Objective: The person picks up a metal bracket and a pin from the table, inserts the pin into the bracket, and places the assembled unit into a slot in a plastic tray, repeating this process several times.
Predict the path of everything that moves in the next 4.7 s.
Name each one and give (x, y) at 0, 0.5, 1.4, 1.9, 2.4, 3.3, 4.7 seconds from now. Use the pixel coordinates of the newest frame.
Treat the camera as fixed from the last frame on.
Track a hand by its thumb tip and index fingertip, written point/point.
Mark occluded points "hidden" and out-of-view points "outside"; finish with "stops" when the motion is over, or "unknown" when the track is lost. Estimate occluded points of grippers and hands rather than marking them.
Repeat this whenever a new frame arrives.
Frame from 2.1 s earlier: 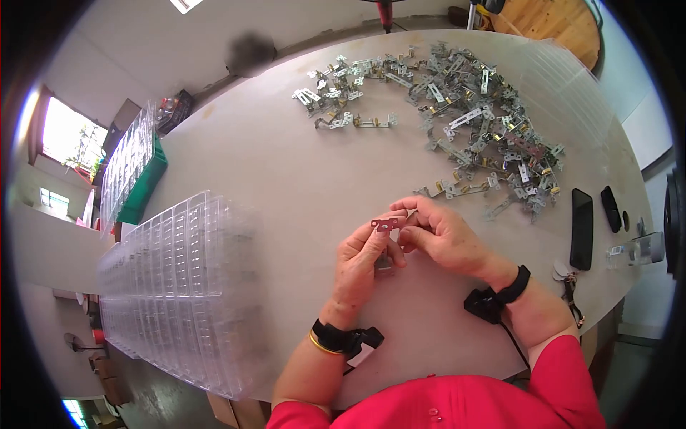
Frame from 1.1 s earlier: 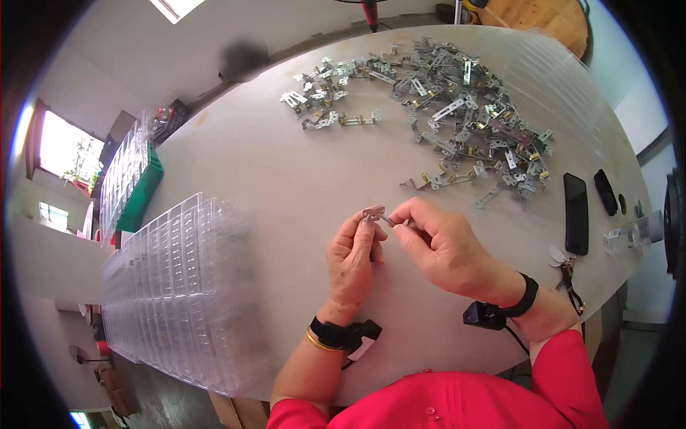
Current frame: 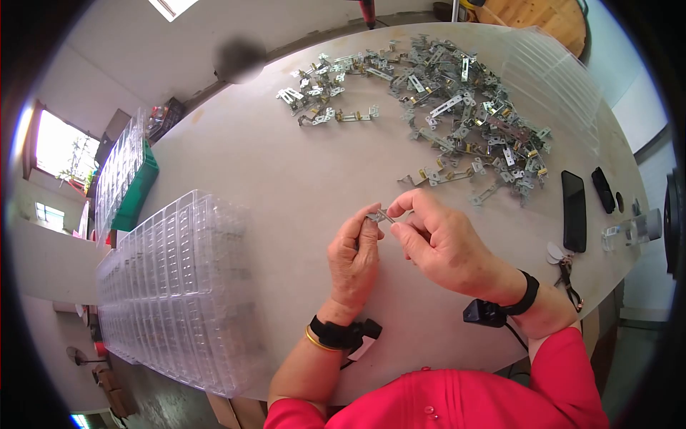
silver metal bracket: (377, 217) (377, 216) (390, 220) (402, 230) (384, 220) (388, 223) (382, 245)
thin metal pin: (390, 220) (388, 222) (390, 215) (399, 216) (429, 198) (400, 217) (394, 216)
left hand: (373, 221)/(376, 207) (371, 220)/(376, 206) (383, 226)/(383, 211) (396, 233)/(397, 220) (380, 225)/(391, 215) (379, 224)/(386, 212) (368, 218)/(387, 222)
right hand: (401, 230)/(400, 216) (401, 232)/(400, 220) (398, 231)/(399, 219) (405, 222)/(410, 234) (414, 205)/(420, 216) (410, 223)/(413, 221) (404, 221)/(404, 223)

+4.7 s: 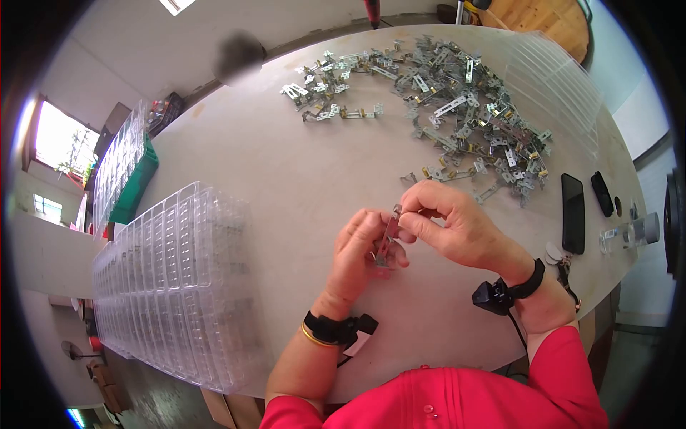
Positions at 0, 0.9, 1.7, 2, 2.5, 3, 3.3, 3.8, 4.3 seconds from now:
silver metal bracket: (386, 240) (351, 219) (379, 214) (388, 216) (398, 222) (420, 237) (384, 212) stops
thin metal pin: (399, 211) (395, 219) (389, 218) (398, 217) (399, 210) (410, 201) (405, 205) (397, 212) (400, 213)
left hand: (373, 214)/(390, 218) (344, 211)/(359, 202) (370, 218)/(373, 206) (376, 221)/(381, 208) (390, 226)/(392, 213) (405, 237)/(412, 224) (376, 216)/(387, 211) (372, 215)/(380, 207) (372, 218)/(378, 205)
right hand: (409, 217)/(409, 219) (399, 221)/(399, 229) (401, 226)/(402, 228) (407, 222)/(406, 210) (406, 213)/(405, 224) (414, 206)/(420, 220) (419, 196)/(422, 208) (407, 219)/(408, 221) (411, 219)/(413, 220)

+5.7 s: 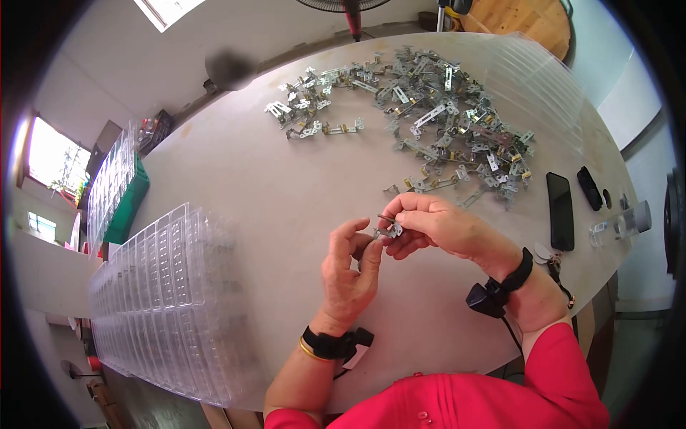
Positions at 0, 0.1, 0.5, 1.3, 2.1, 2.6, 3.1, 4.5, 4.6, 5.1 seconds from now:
silver metal bracket: (386, 233) (386, 233) (389, 242) (384, 224) (374, 210) (376, 226) (354, 210) (231, 306) (162, 297) (125, 283)
thin metal pin: (387, 218) (387, 218) (385, 219) (389, 197) (384, 210) (381, 224) stops
left hand: (378, 242)/(364, 221) (378, 243)/(364, 221) (387, 247)/(374, 223) (372, 242)/(370, 223) (371, 236)/(371, 233) (373, 237)/(370, 234) (356, 229)/(354, 233) (228, 336)/(218, 328) (164, 326)/(160, 320) (126, 292)/(127, 297)
right hand: (401, 221)/(383, 226) (400, 217)/(384, 222) (390, 220)/(385, 225) (397, 200)/(389, 205) (397, 215)/(394, 211) (392, 224)/(398, 227) stops

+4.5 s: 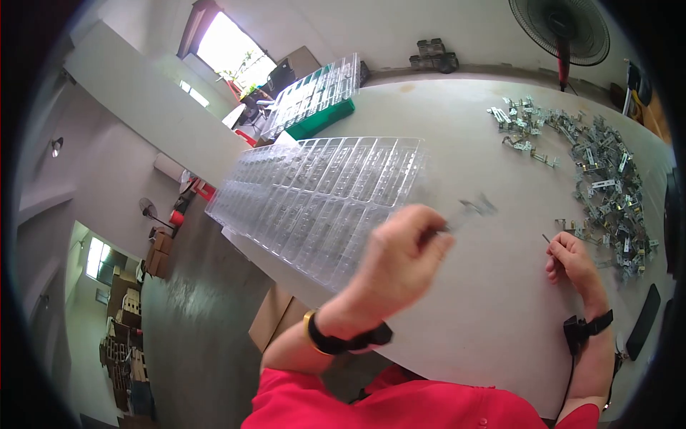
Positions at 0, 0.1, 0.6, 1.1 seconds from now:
silver metal bracket: (463, 216) (401, 180) (313, 164) (321, 163)
left hand: (442, 235)/(437, 226) (384, 201)/(380, 196) (309, 171)/(304, 176) (317, 172)/(315, 174)

